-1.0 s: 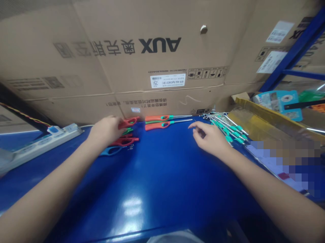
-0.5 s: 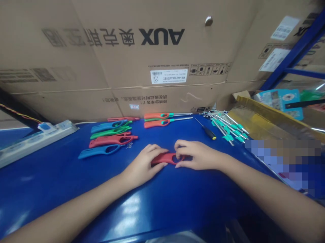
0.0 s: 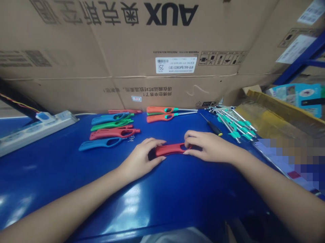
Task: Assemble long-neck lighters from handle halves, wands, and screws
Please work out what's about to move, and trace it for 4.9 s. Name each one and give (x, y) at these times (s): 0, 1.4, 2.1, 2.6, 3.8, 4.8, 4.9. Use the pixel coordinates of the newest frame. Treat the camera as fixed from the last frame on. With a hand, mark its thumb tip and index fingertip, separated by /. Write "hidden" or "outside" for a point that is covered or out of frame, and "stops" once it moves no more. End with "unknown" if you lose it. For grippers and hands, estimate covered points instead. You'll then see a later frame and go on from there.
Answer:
red lighter handle half: (169, 151) (171, 161) (171, 163) (172, 160) (167, 161) stops
metal lighter wand with wires and green tip: hidden hidden hidden hidden (231, 112) (231, 119) (231, 119)
left hand: (165, 157)/(167, 144) (160, 160)/(171, 152) (161, 161)/(170, 151) (156, 158)/(164, 151) (151, 157)/(158, 153) stops
right hand: (185, 152)/(188, 150) (186, 153)/(184, 152) (185, 153)/(184, 153) (206, 123)/(200, 116) (227, 115)/(228, 112) (228, 123)/(230, 124) (228, 122)/(229, 123)

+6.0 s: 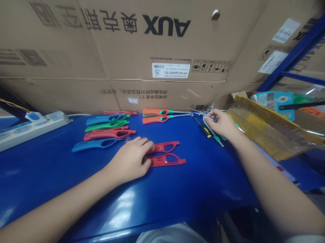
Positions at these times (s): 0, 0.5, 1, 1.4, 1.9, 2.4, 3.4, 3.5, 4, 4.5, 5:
red lighter handle half: (161, 161) (152, 173) (153, 168) (155, 164) (157, 163) (154, 166) stops
red lighter handle half: (159, 147) (152, 149) stops
metal lighter wand with wires and green tip: (211, 117) (190, 137) (184, 142) (186, 144) (186, 149) (186, 152) (182, 158) (182, 159) (182, 163) (180, 166) (179, 167)
left hand: (146, 158)/(152, 154) (135, 163)/(144, 159) (159, 174)/(156, 160) (160, 170)/(156, 159) (161, 162)/(165, 161) (159, 157)/(164, 153) (153, 159)/(158, 159) (153, 160)/(158, 160) (152, 163)/(157, 162) stops
right hand: (205, 118)/(208, 120) (181, 138)/(194, 143) (176, 145)/(186, 146) (180, 144)/(190, 147) (179, 153)/(186, 153) (180, 158)/(186, 156) (180, 162)/(178, 162) (180, 163)/(178, 164) (180, 166)/(180, 168) (181, 168)/(183, 171) (183, 172)/(184, 173)

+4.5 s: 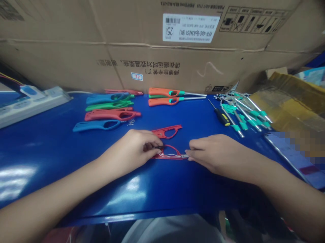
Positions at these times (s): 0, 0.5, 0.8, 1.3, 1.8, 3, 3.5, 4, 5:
left hand: (158, 150)/(164, 149) (159, 150)/(163, 149) (159, 150)/(164, 149) (163, 153)/(166, 152) (159, 153)/(163, 152) (159, 149)/(164, 151) (158, 151)/(163, 152) (162, 155)/(160, 155) (158, 152)/(159, 155)
right hand: (191, 158)/(192, 160) (193, 161)/(193, 163) (179, 159)/(179, 157) (176, 159)/(176, 159) (183, 156)/(178, 156) (176, 158)/(172, 157) (176, 158)/(173, 159) (177, 159)/(172, 160) (174, 159)/(173, 160)

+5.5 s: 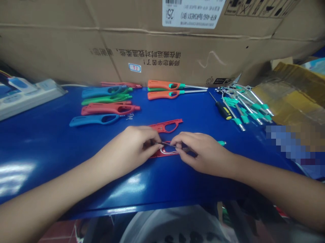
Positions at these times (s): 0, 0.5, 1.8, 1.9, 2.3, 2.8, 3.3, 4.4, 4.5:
red lighter handle half: (158, 153) (159, 156) (162, 157) (162, 158) (162, 158) (163, 158) (164, 160) stops
metal lighter wand with wires and green tip: (188, 151) (187, 152) (188, 150) (189, 155) (189, 157) stops
left hand: (160, 146)/(161, 148) (161, 148)/(161, 150) (163, 155)/(162, 154) (164, 155)/(163, 155) (163, 156)/(162, 154) (162, 159)/(162, 156) (163, 159)/(163, 156) (164, 157)/(166, 159) (165, 156)/(166, 159)
right hand: (179, 150)/(173, 148) (176, 155)/(172, 156) (178, 152)/(173, 153) (178, 155)/(172, 156) (178, 161)/(174, 161) (178, 163)/(174, 162) (176, 166)/(181, 167) (177, 164)/(176, 163) (177, 164)/(176, 163)

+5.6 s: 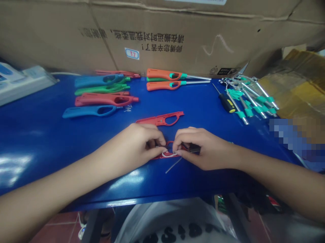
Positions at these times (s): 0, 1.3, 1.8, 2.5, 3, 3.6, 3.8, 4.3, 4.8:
red lighter handle half: (162, 155) (164, 155) (162, 155) (162, 150) (162, 147) (161, 146) (162, 146) (162, 146) hidden
left hand: (164, 148)/(166, 150) (162, 150)/(170, 152) (159, 150)/(167, 150) (161, 144)/(163, 148) (157, 145)/(160, 146) (157, 145)/(162, 143) (158, 146)/(164, 143) (157, 149)/(164, 145) unknown
right hand: (179, 152)/(176, 155) (186, 156)/(179, 158) (183, 153)/(177, 156) (184, 152)/(179, 153) (182, 148)/(179, 150) (182, 147)/(180, 149) (182, 147)/(180, 149) (182, 147)/(179, 149) (181, 147)/(176, 148)

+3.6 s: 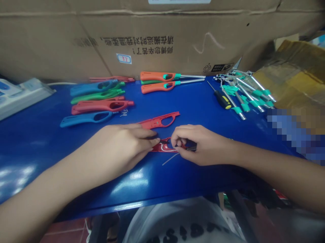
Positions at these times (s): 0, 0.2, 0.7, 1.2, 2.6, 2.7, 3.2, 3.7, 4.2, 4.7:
red lighter handle half: (158, 148) (158, 148) (158, 148) hidden (163, 141) stops
metal lighter wand with wires and green tip: (191, 147) (191, 147) (191, 147) (189, 146) (198, 134) (197, 133) (196, 135) (194, 135) (195, 133) (191, 134)
right hand: (179, 147)/(177, 150) (179, 147)/(176, 150) (179, 148)/(176, 150) (178, 148)/(173, 148) (202, 134)/(199, 138) (198, 133)/(199, 139) (195, 133)/(205, 140) (201, 138)/(202, 146) (184, 146)/(180, 143) (181, 145)/(173, 146)

